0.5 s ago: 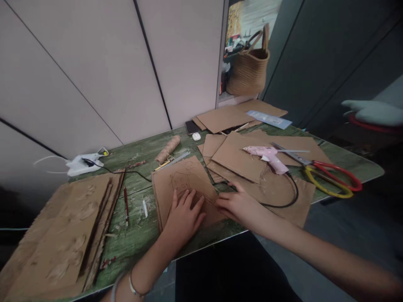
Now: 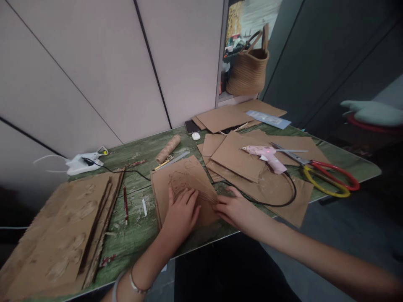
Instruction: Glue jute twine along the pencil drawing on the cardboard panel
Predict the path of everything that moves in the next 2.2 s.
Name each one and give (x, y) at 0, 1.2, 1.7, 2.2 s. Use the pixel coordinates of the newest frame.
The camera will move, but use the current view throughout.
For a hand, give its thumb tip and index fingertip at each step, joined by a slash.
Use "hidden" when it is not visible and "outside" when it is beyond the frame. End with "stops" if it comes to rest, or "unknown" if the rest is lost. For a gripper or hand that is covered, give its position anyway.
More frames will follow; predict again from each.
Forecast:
left hand: (199, 206)/(201, 194) (216, 216)/(214, 204) unknown
right hand: (216, 209)/(217, 214) (229, 218)/(222, 220) (241, 208)/(245, 212) (252, 213)/(250, 214)

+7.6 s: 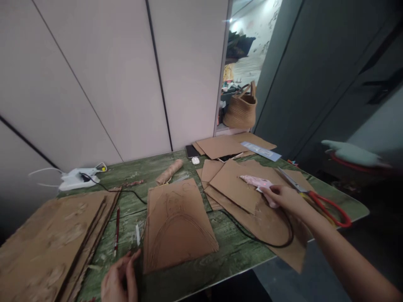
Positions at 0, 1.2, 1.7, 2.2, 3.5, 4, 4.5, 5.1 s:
pink hot glue gun: hidden (182, 246) (181, 247) (189, 229) (181, 247) (181, 239) (183, 231) (187, 223)
cut strand of jute twine: (141, 236) (146, 242) stops
left hand: (132, 263)/(130, 258) (145, 270)/(150, 266) stops

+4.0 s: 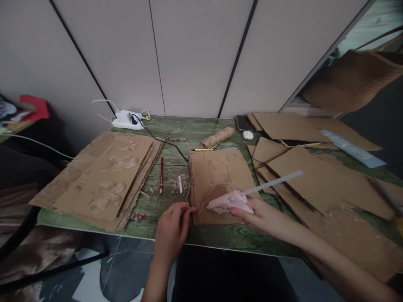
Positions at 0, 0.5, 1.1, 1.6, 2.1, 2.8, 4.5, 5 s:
pink hot glue gun: (232, 202) (233, 195) (237, 190) (241, 187) (253, 187) (257, 189) (327, 175) (327, 175)
cut strand of jute twine: (189, 190) (189, 190) (189, 190) (189, 190) (189, 190) (189, 190) (193, 192) (210, 219)
left hand: (187, 211)/(191, 209) (187, 211)/(190, 209) (187, 211)/(191, 209) (187, 211)/(190, 208) (188, 210)/(191, 210) (188, 210)/(191, 209) (191, 210)/(196, 212) (202, 219)/(209, 221)
right hand: (228, 207)/(246, 221) (230, 201)/(243, 214) (234, 195)/(244, 209) (237, 192)/(248, 205) (248, 191)/(262, 206) (251, 193)/(263, 208) (289, 172)/(276, 177) (219, 205)/(208, 217)

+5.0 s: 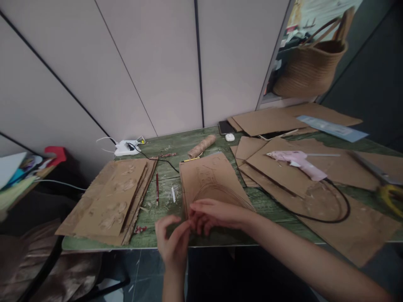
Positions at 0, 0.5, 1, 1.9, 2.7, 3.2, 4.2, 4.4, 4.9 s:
cut strand of jute twine: (190, 218) (191, 225) (194, 200) (199, 218) (197, 217) (195, 216) (198, 202) (198, 203) (202, 197)
left hand: (185, 220)/(190, 221) (187, 226)/(191, 227) (177, 227)/(182, 222) (192, 231)/(199, 225) (193, 231)/(198, 224) (192, 229)/(197, 226) (194, 218)/(199, 213) (195, 218)/(200, 210) (197, 212)/(200, 208)
right hand: (190, 204)/(191, 218) (192, 225)/(191, 223) (201, 187)/(206, 185) (203, 211)/(203, 211) (199, 213)/(200, 213) (195, 209)/(197, 209) (202, 196)/(203, 198) (202, 197)/(203, 198) (204, 192)/(206, 192)

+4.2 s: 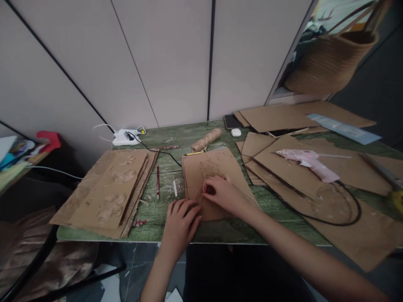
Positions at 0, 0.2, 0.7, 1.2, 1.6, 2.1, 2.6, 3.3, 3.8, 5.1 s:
cut strand of jute twine: (201, 198) (201, 198) (205, 193) (207, 189) (207, 186) (214, 183) (214, 183) (219, 183) (220, 183) (228, 185)
left hand: (197, 214)/(202, 209) (198, 213)/(203, 206) (200, 208)/(203, 204) (202, 201)/(204, 197) (202, 198)/(205, 195) (206, 196)/(210, 191) (208, 192)/(211, 187) (207, 191)/(213, 185) (209, 191)/(214, 184) (222, 178)/(222, 179)
right hand: (205, 191)/(206, 193) (205, 192)/(206, 194) (208, 187)/(209, 188) (212, 186)/(212, 188) (209, 183)/(210, 184) (217, 180)/(217, 182) (215, 181)/(217, 184) (222, 182)/(221, 184) (223, 184)/(222, 185) (299, 192)/(306, 201)

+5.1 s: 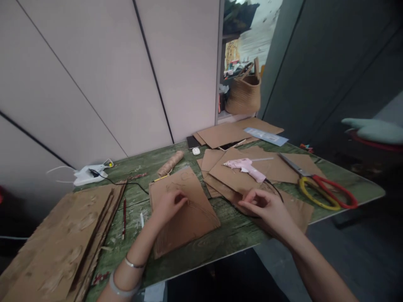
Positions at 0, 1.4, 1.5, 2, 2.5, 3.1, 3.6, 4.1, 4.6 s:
pink hot glue gun: (245, 167) (242, 176) (237, 194) (211, 202) (209, 201) (214, 212) (207, 203) (208, 206) (214, 210)
right hand: (236, 201)/(246, 206) (242, 183)/(246, 184) (231, 199)/(238, 202) (207, 206)/(219, 214) (204, 208)/(218, 214) (210, 219)/(210, 215) (201, 211)/(215, 219) (202, 213)/(218, 223) (209, 218)/(221, 228)

